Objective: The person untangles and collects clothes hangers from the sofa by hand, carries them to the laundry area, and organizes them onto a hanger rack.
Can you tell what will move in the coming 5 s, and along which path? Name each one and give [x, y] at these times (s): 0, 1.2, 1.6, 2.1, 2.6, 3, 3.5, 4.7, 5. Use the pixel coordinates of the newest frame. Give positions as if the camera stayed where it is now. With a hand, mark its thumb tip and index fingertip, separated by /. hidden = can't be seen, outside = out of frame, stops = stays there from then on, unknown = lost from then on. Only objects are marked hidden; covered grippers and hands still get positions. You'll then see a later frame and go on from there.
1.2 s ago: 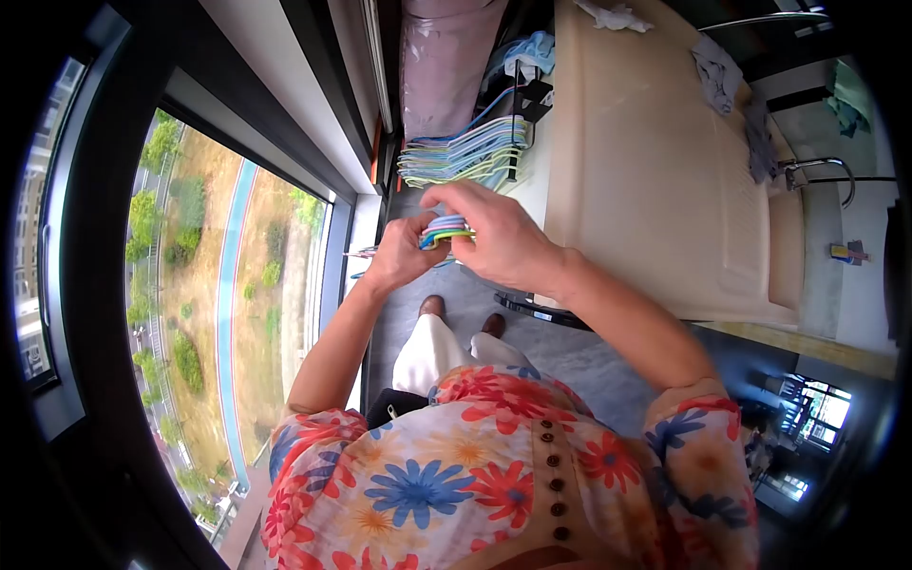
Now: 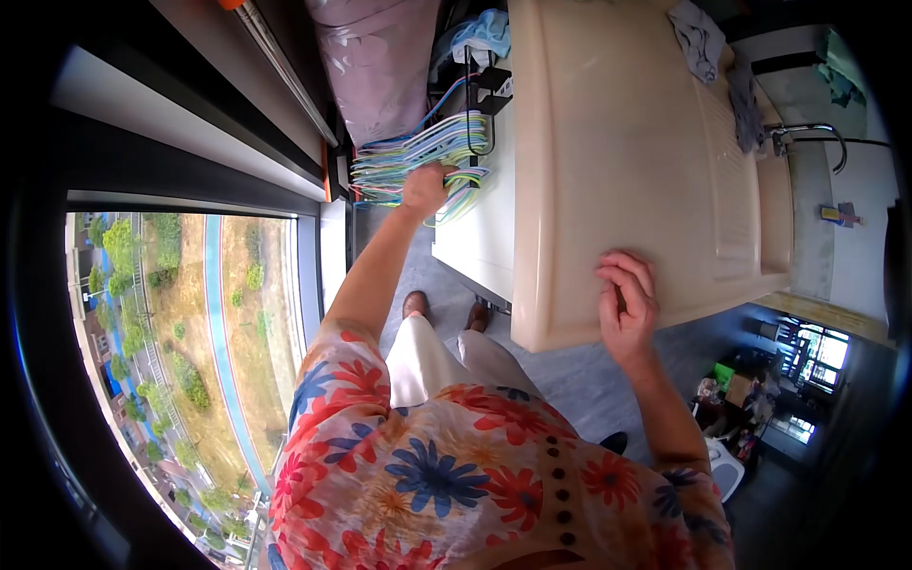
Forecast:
bunch of colorful hangers: [439, 194] [437, 196] [433, 191] [430, 189] [422, 179] [418, 171] [423, 162] stops
yellow-green hanger: hidden hidden hidden [449, 225] [439, 211] [447, 200] [453, 209] [452, 224] [451, 229]
blue hanger: hidden hidden hidden [437, 205] [436, 203] [453, 193] [457, 201] [459, 182] [460, 180]
left hand: [451, 184]/[456, 170] [445, 197]/[445, 179] [451, 187]/[455, 178] [448, 182]/[451, 175] [454, 183]/[456, 176] [469, 168]/[468, 164] [460, 174]/[459, 170] [448, 188]/[453, 180] [449, 186]/[452, 180]
right hand: [615, 287]/[605, 274] [615, 287]/[605, 277] [614, 285]/[604, 277] [581, 352]/[577, 347] [437, 208]/[442, 204] [436, 194]/[434, 209] [438, 201]/[436, 211] [444, 220]/[440, 216] [445, 224]/[441, 224]

